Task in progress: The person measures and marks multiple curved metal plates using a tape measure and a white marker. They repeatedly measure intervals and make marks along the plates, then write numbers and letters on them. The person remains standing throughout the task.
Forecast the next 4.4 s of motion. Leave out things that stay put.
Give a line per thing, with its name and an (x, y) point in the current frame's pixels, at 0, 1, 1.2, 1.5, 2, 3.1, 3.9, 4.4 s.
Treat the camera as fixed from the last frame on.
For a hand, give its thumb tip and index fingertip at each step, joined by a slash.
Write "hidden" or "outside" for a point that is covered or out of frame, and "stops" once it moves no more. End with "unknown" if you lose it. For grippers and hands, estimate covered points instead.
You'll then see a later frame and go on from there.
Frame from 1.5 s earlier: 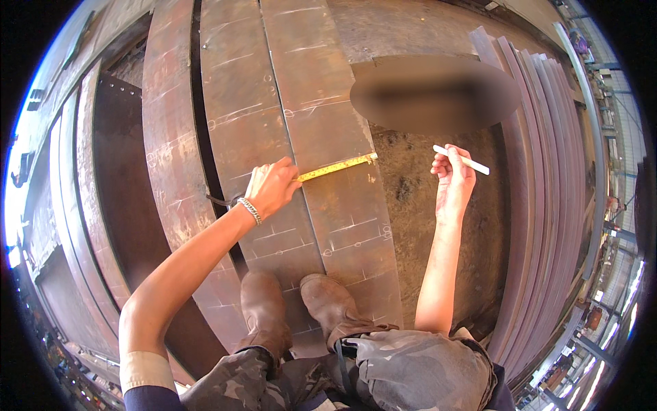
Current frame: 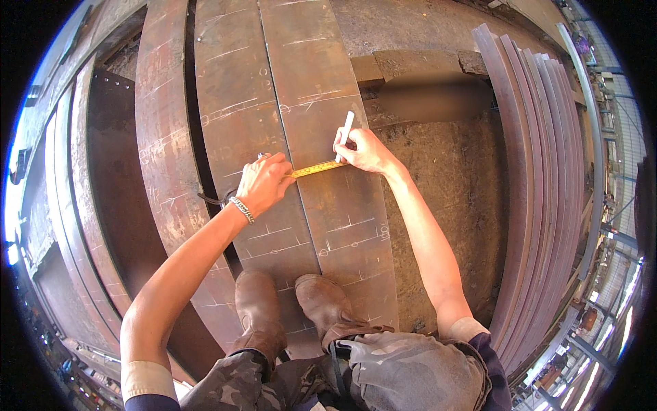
yellow tape measure: (316, 169) (321, 166) (324, 167) (280, 178) (244, 183) (326, 165) (240, 182) (245, 174)
white marker stick: (345, 135) (368, 120) (385, 117) (412, 111) (374, 115) hidden (377, 122) (377, 124)
left hand: (291, 180)/(285, 175) (291, 180)/(285, 175) (292, 181)/(286, 175) (245, 194)/(241, 188) (211, 204)/(209, 197) (293, 178)/(287, 174) (207, 198)/(205, 194) (214, 188)/(213, 183)
right hand: (336, 148)/(341, 151) (351, 121)/(353, 120) (365, 115)/(365, 116) (390, 105)/(388, 104) (356, 111)/(352, 111) unknown

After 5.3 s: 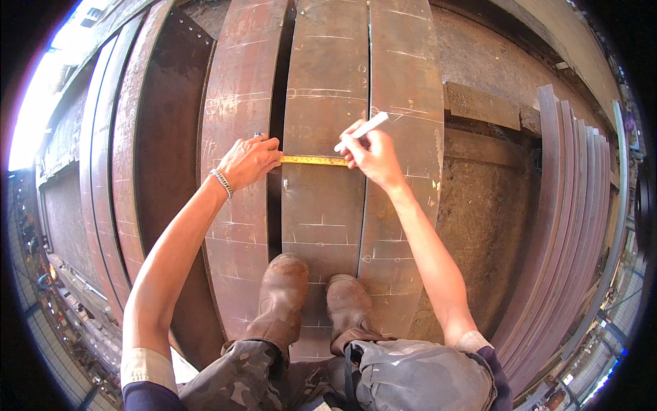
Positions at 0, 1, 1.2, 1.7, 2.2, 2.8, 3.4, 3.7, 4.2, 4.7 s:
yellow tape measure: (310, 160) (307, 160) (310, 160) (311, 153) (319, 141) (223, 166) (235, 166) (240, 163) (236, 159) (235, 165)
white marker stick: (361, 130) (332, 134) (353, 120) (454, 137) (570, 176) (423, 33) (255, 54) (263, 69) (270, 72) (278, 77)
left hand: (276, 163)/(274, 157) (278, 162)/(276, 157) (277, 163)/(276, 156) (274, 157)/(275, 151) (281, 152)/(283, 145) (192, 178)/(194, 171) (202, 170)/(204, 165) (204, 167)/(208, 161) (202, 163)/(205, 157) (201, 168)/(206, 161)
right hand: (345, 136)/(345, 139) (326, 135)/(330, 132) (337, 120)/(340, 120) (436, 128)/(433, 128) (547, 155)/(545, 155) (386, 41)/(393, 39) (238, 69)/(245, 70) (245, 83)/(253, 84) (256, 78)/(262, 87) (261, 84)/(266, 92)

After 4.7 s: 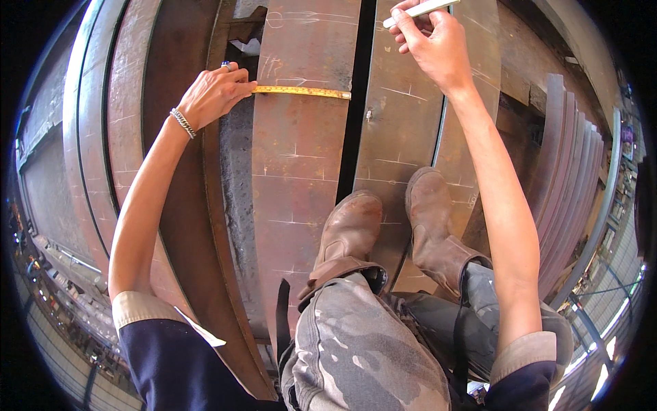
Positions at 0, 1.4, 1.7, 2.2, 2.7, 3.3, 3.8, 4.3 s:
yellow tape measure: (293, 90) (285, 88) (291, 88) (291, 89) (289, 88) (300, 63) (278, 33) (289, 38)
white marker stick: (420, 9) (316, 55) (320, 44) (317, 50) (315, 49) outside (250, 203) (380, 160)
left hand: (247, 91)/(253, 84) (251, 92)/(251, 84) (252, 91)/(252, 83) (252, 90)/(252, 83) (252, 90)/(252, 84) (256, 78)/(256, 71) (264, 53)/(262, 54) (260, 56)/(259, 51)
right hand: (398, 8)/(397, 17) (300, 71)/(307, 76) (302, 60)/(309, 66) (303, 63)/(309, 68) (304, 63)/(308, 65) (340, 9)/(345, 9) (320, 203)/(315, 181) (383, 168)/(386, 152)

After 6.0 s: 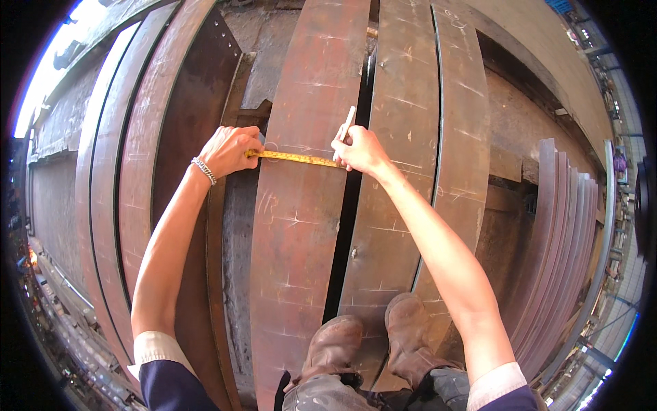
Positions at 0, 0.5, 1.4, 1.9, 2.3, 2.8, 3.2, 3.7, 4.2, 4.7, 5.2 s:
yellow tape measure: (292, 157) (291, 153) (284, 153) (272, 152) (269, 151) (293, 152) (295, 147) (292, 147) (287, 146) (286, 147) (306, 138)
white marker stick: (346, 127) (345, 123) (308, 113) (291, 119) (282, 120) (351, 109) (386, 117) (342, 119) (319, 118) (316, 120) (537, 132)
left hand: (252, 159)/(256, 152) (253, 156)/(255, 148) (253, 157)/(255, 148) (256, 157)/(256, 151) (256, 157)/(257, 151) (257, 155)/(258, 149) (256, 146)/(259, 142) (254, 147)/(256, 142) (255, 147)/(257, 142) (256, 146)/(257, 141) (259, 147)/(262, 137)
right hand: (332, 142)/(336, 146) (332, 141)/(338, 144) (292, 123)/(294, 129) (278, 133)/(285, 136) (275, 137)/(281, 137) (332, 107)/(332, 111) (369, 113)/(367, 115) (324, 123)/(325, 130) (306, 132)/(311, 134) (305, 113)/(311, 114) (523, 137)/(529, 140)

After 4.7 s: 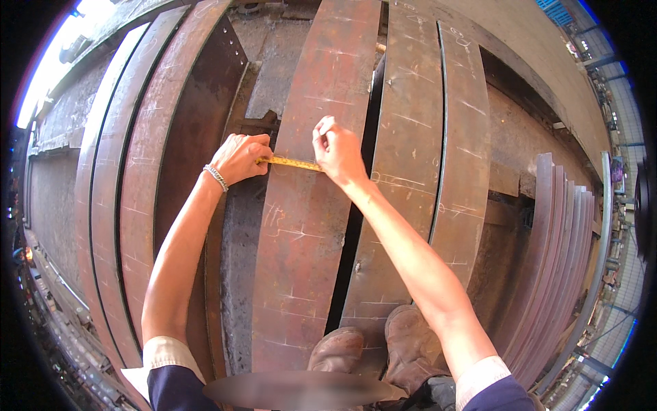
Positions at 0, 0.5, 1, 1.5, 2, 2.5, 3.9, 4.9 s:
yellow tape measure: (294, 163) (314, 156) (338, 167) (361, 179) (382, 190) (388, 187) (376, 186) (382, 187)
white marker stick: (324, 139) (536, 154) (521, 179) (507, 199) (494, 215) (471, 209) (409, 166) (432, 171)
left hand: (263, 161)/(265, 156) (268, 162)/(271, 152) (302, 137)/(297, 121) (346, 174)/(343, 165) (347, 186)/(347, 180) (353, 181)/(355, 177) (345, 181)/(341, 179) (343, 181)/(341, 178)
right hand: (314, 131)/(319, 132) (523, 160)/(529, 162) (444, 213)/(448, 216) (408, 92)/(420, 100) (482, 224)/(484, 228) (458, 210)/(457, 215) (398, 176)/(399, 178) (423, 180)/(423, 184)

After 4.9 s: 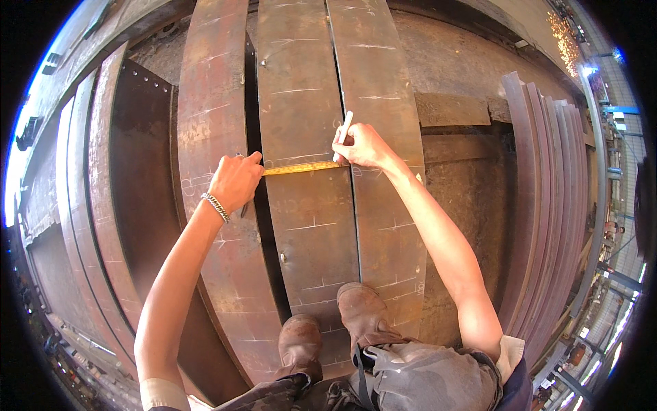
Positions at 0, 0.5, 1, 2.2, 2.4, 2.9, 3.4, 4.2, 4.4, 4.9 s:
yellow tape measure: (296, 169) (303, 167) (304, 166) (298, 168) (300, 167) (282, 170) (279, 171) (286, 170) (298, 168) (298, 162)
white marker stick: (343, 134) (348, 136) (350, 134) (343, 136) (352, 112) (299, 139) (290, 140) (289, 134) (315, 115) (360, 118)
right hand: (335, 146)/(338, 150) (339, 148)/(344, 151) (341, 146)/(343, 150) (334, 148)/(340, 150) (335, 117)/(340, 120) (286, 153)/(290, 155) (277, 156)/(282, 157) (276, 140)/(281, 139) (294, 122)/(298, 124) (339, 118)/(340, 121)

